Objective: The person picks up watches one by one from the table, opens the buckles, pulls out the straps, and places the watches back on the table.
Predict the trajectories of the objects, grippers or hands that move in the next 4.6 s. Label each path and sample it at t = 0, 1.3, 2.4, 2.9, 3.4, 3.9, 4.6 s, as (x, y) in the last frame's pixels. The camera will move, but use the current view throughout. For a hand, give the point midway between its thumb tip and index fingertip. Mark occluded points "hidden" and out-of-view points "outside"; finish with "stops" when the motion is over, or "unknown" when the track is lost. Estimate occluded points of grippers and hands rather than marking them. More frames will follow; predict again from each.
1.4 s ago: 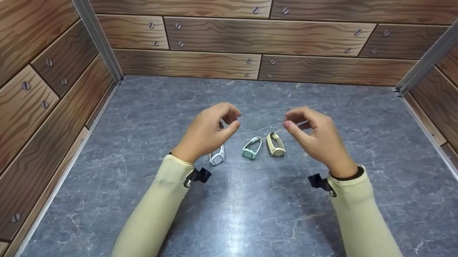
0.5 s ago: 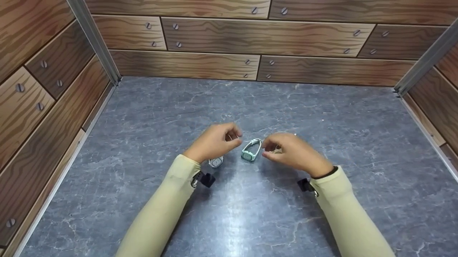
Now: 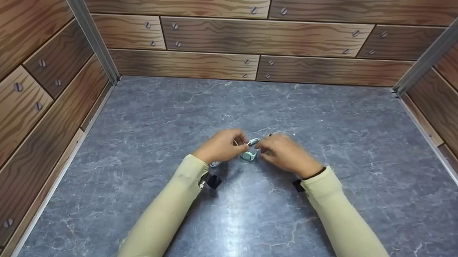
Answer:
mint green watch: (250, 151) (257, 138) (260, 131) (264, 131) (266, 133) (263, 132) (263, 136)
left hand: (254, 149) (255, 137) (263, 132) (266, 131) (269, 135) (270, 137) (270, 142)
right hand: (263, 155) (268, 150) (270, 146) (283, 121) (276, 130) (269, 133) (270, 139)

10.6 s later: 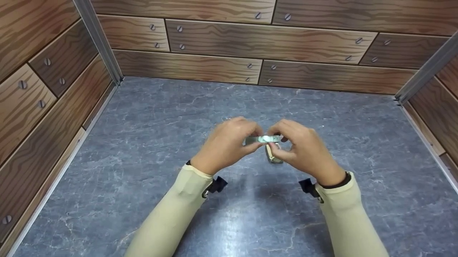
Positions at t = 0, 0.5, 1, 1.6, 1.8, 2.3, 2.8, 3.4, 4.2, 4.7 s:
mint green watch: (263, 140) (263, 141) (264, 141) (265, 139) (264, 139) (262, 142) (262, 145) (260, 149) (259, 146) (260, 154)

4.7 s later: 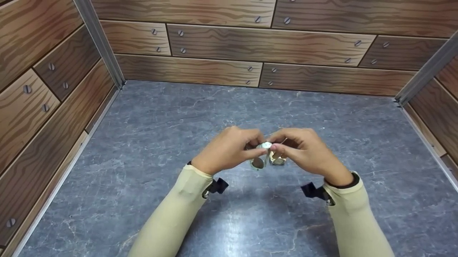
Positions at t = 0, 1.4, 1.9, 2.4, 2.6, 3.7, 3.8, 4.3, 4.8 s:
mint green watch: (261, 156) (260, 161) (267, 162) (263, 157) (263, 157) (264, 148) stops
right hand: (274, 149) (278, 154) (284, 151) (278, 154) (277, 154) (275, 145) stops

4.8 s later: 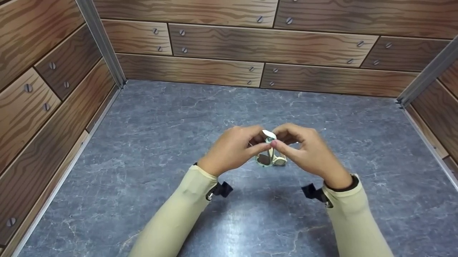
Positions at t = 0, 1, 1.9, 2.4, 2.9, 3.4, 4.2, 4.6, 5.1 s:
mint green watch: (266, 150) (265, 151) (265, 151) (263, 156) (262, 156) (263, 160) (259, 163) (259, 160) (262, 154)
left hand: (275, 148) (275, 148) (272, 143) (270, 151) (271, 151) (270, 156) (267, 160) (269, 153) (269, 145)
right hand: (276, 144) (276, 142) (280, 142) (274, 148) (273, 148) (273, 150) (271, 154) (273, 151) (276, 147)

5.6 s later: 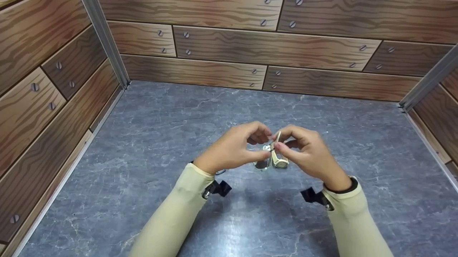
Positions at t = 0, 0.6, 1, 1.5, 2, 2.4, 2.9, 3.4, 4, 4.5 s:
mint green watch: (266, 155) (265, 155) (264, 148) (266, 145) (266, 149) (266, 150) (265, 150) (267, 149) (270, 147) (276, 153)
left hand: (277, 149) (280, 152) (279, 147) (280, 139) (280, 141) (277, 141) (273, 141) (276, 140) stops

